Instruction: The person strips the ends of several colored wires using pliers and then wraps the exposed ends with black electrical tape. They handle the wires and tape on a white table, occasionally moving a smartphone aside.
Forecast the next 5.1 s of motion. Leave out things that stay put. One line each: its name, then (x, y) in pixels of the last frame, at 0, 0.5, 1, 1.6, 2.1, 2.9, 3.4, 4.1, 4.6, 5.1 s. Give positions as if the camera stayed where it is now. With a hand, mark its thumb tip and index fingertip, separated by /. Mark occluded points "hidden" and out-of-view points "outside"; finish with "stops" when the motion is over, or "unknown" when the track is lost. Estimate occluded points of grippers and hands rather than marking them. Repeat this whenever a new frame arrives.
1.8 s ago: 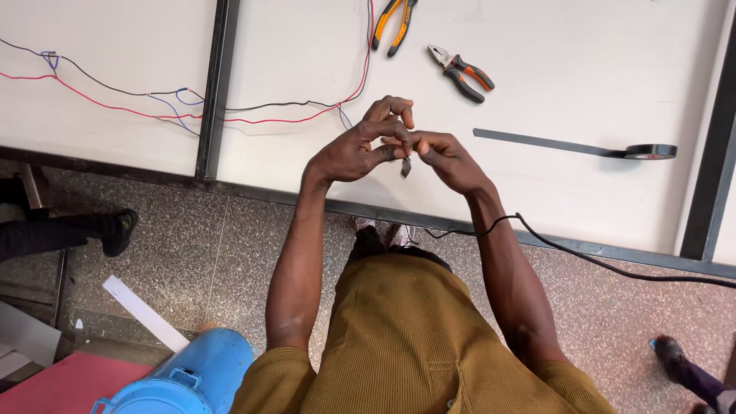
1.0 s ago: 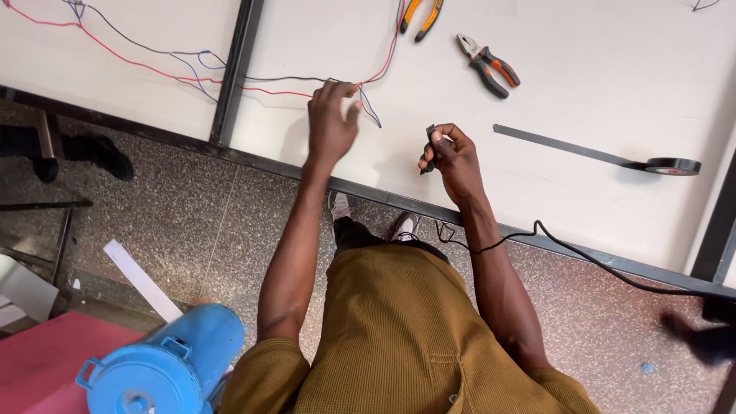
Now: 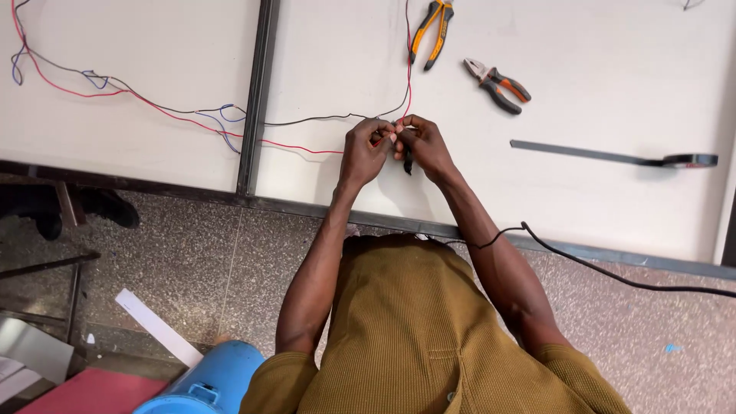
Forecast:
short piece of black electrical tape: (407, 159) (406, 158) (401, 132) (397, 110) (392, 121) (378, 126) (406, 142) (402, 151) (407, 127) (403, 111)
left hand: (393, 136)/(395, 130) (390, 136)/(385, 117) (390, 130)/(396, 125) (397, 128)/(400, 127) (393, 133)/(389, 121) (393, 142)/(397, 139) (398, 135)/(404, 131) (393, 134)/(399, 137) (398, 135)/(405, 133) (398, 135)/(401, 117)
right hand: (395, 127)/(391, 129) (394, 128)/(392, 129) (406, 129)/(405, 141) (393, 94)/(394, 103) (384, 107)/(382, 113) (409, 115)/(409, 118) (411, 137)/(408, 121) (402, 141)/(402, 135) (405, 115)/(399, 116) (408, 102)/(399, 103)

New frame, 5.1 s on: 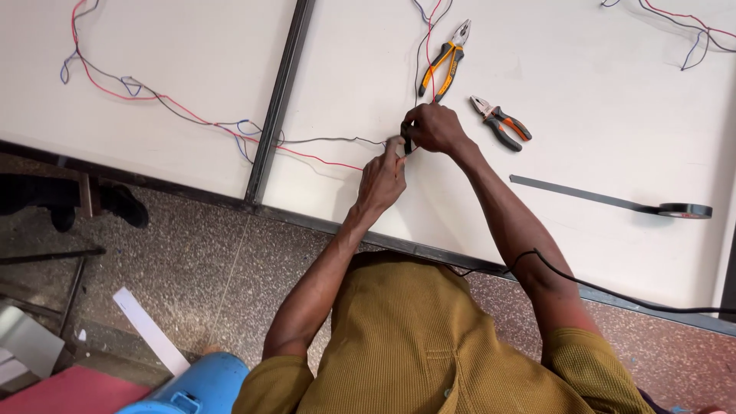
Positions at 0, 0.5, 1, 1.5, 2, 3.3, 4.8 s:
short piece of black electrical tape: (407, 138) (408, 142) (406, 162) (407, 142) (409, 145) (405, 132) (400, 150)
left hand: (400, 159)/(404, 142) (404, 160)/(412, 156) (396, 159)/(407, 159) (404, 160)/(405, 167) (406, 160)/(414, 156) (407, 155)/(413, 147) (408, 154)/(413, 148)
right hand: (412, 130)/(404, 131) (402, 129)/(395, 95) (412, 162)/(397, 140) (416, 139)/(403, 134) (404, 130)/(401, 109) (405, 116)/(408, 119) (409, 116)/(404, 101)

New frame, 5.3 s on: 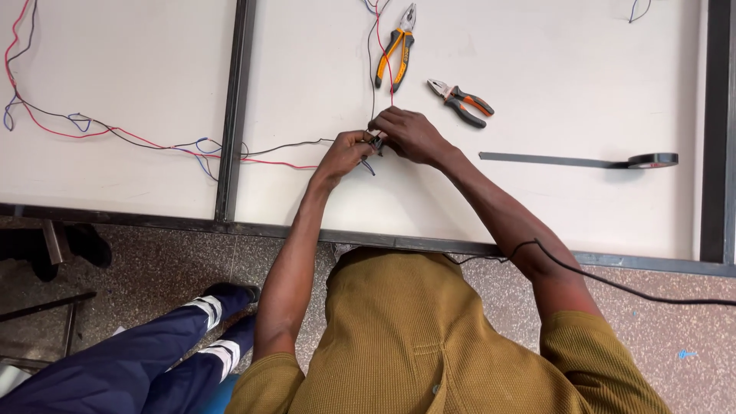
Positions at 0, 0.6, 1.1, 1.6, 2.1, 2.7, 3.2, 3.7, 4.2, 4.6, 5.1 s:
short piece of black electrical tape: (377, 144) (369, 121) (382, 148) (381, 152) (372, 134) (372, 138) (374, 144) (373, 134) (365, 140) (375, 147) (368, 137)
left hand: (374, 150)/(380, 146) (375, 147)/(378, 145) (373, 146)/(381, 145) (366, 143)/(376, 147) (373, 148)/(369, 139) (371, 143)/(371, 140) (367, 152)/(368, 145) (365, 135)/(366, 134) (360, 137)/(365, 136) (361, 155)/(375, 139) (358, 133)/(360, 138)
right hand: (381, 140)/(376, 131) (376, 123)/(375, 125) (398, 138)/(382, 123) (384, 149)/(376, 142) (375, 127)/(369, 126) (371, 128)/(359, 115) (379, 140)/(378, 141) (376, 132)/(374, 131) (373, 143)/(371, 142) (378, 144)/(385, 151) (372, 140)/(370, 140)

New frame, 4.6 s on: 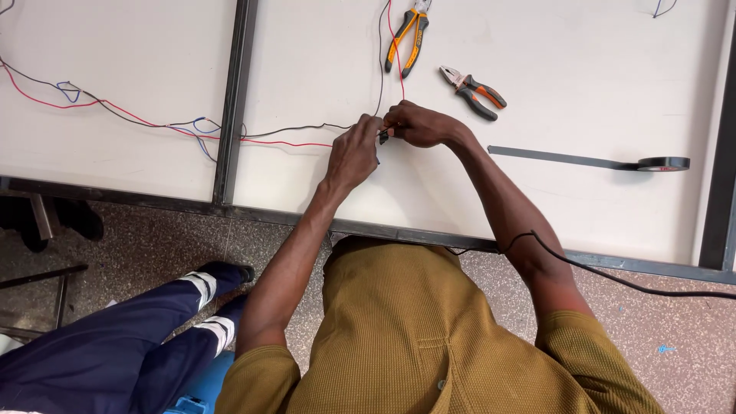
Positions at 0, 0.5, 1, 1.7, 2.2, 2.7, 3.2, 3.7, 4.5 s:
left hand: (368, 142)/(383, 127) (366, 119)/(368, 125) (367, 130)/(370, 114) (374, 124)/(376, 128) (372, 130)/(377, 131) (380, 133)/(378, 135) (377, 140)/(376, 139) (451, 135)/(452, 125) (467, 148)/(466, 146)
right hand: (386, 132)/(393, 139) (380, 127)/(378, 128) (384, 131)/(382, 129) (383, 132)/(382, 133) (389, 132)/(382, 126) (383, 130)/(383, 130) (407, 130)/(403, 115) (499, 146)/(496, 139) (488, 141)/(490, 147)

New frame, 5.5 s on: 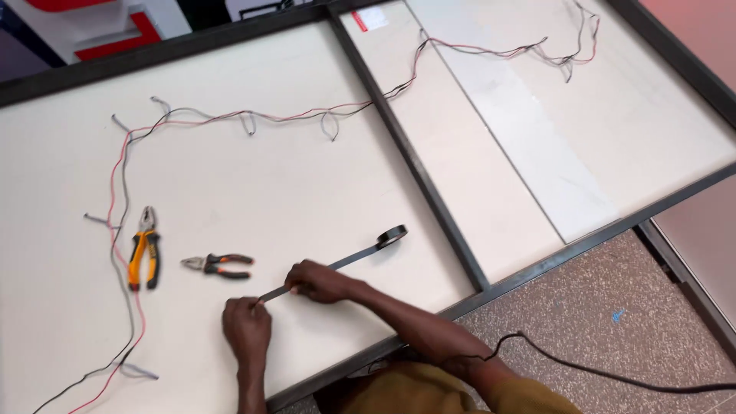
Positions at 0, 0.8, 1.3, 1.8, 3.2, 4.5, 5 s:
left hand: (258, 306)/(258, 302) (258, 297)/(260, 297) (273, 289)/(274, 287) (275, 286)/(277, 286) (316, 278)/(308, 259) (316, 276)/(318, 280) (320, 276)/(323, 276)
right hand: (292, 290)/(288, 289) (291, 287)/(294, 287) (293, 278)/(288, 274) (319, 257)/(309, 256) (319, 278)/(321, 283) (321, 277)/(324, 272) (327, 273)/(324, 270)

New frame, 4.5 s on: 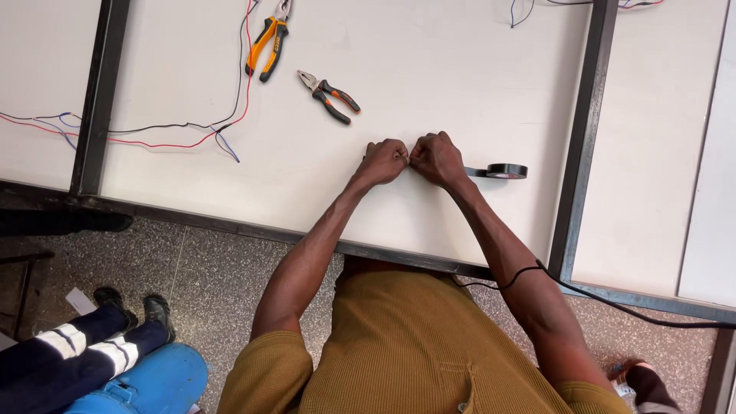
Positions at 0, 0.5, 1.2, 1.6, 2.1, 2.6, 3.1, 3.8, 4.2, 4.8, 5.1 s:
short piece of black electrical tape: hidden hidden hidden hidden hidden hidden hidden (394, 153) (424, 120) (426, 123) (426, 140)
left hand: (405, 159)/(405, 165) (412, 162)/(413, 164) (391, 164)/(391, 166) (402, 158)/(391, 153) (398, 156)/(396, 155) (402, 151)/(398, 158) (405, 153)/(404, 159) (406, 154)/(408, 155) (431, 101)/(427, 113) (419, 142)/(428, 111) (420, 154)/(426, 123)
right hand: (410, 163)/(415, 161) (416, 163)/(415, 159) (411, 163)/(413, 159) (404, 162)/(411, 156) (402, 161)/(407, 155) (409, 159)/(408, 155) (409, 157)/(411, 158) (410, 160)/(414, 158) (416, 129)/(415, 130) (423, 116)/(419, 130) (429, 126)/(423, 136)

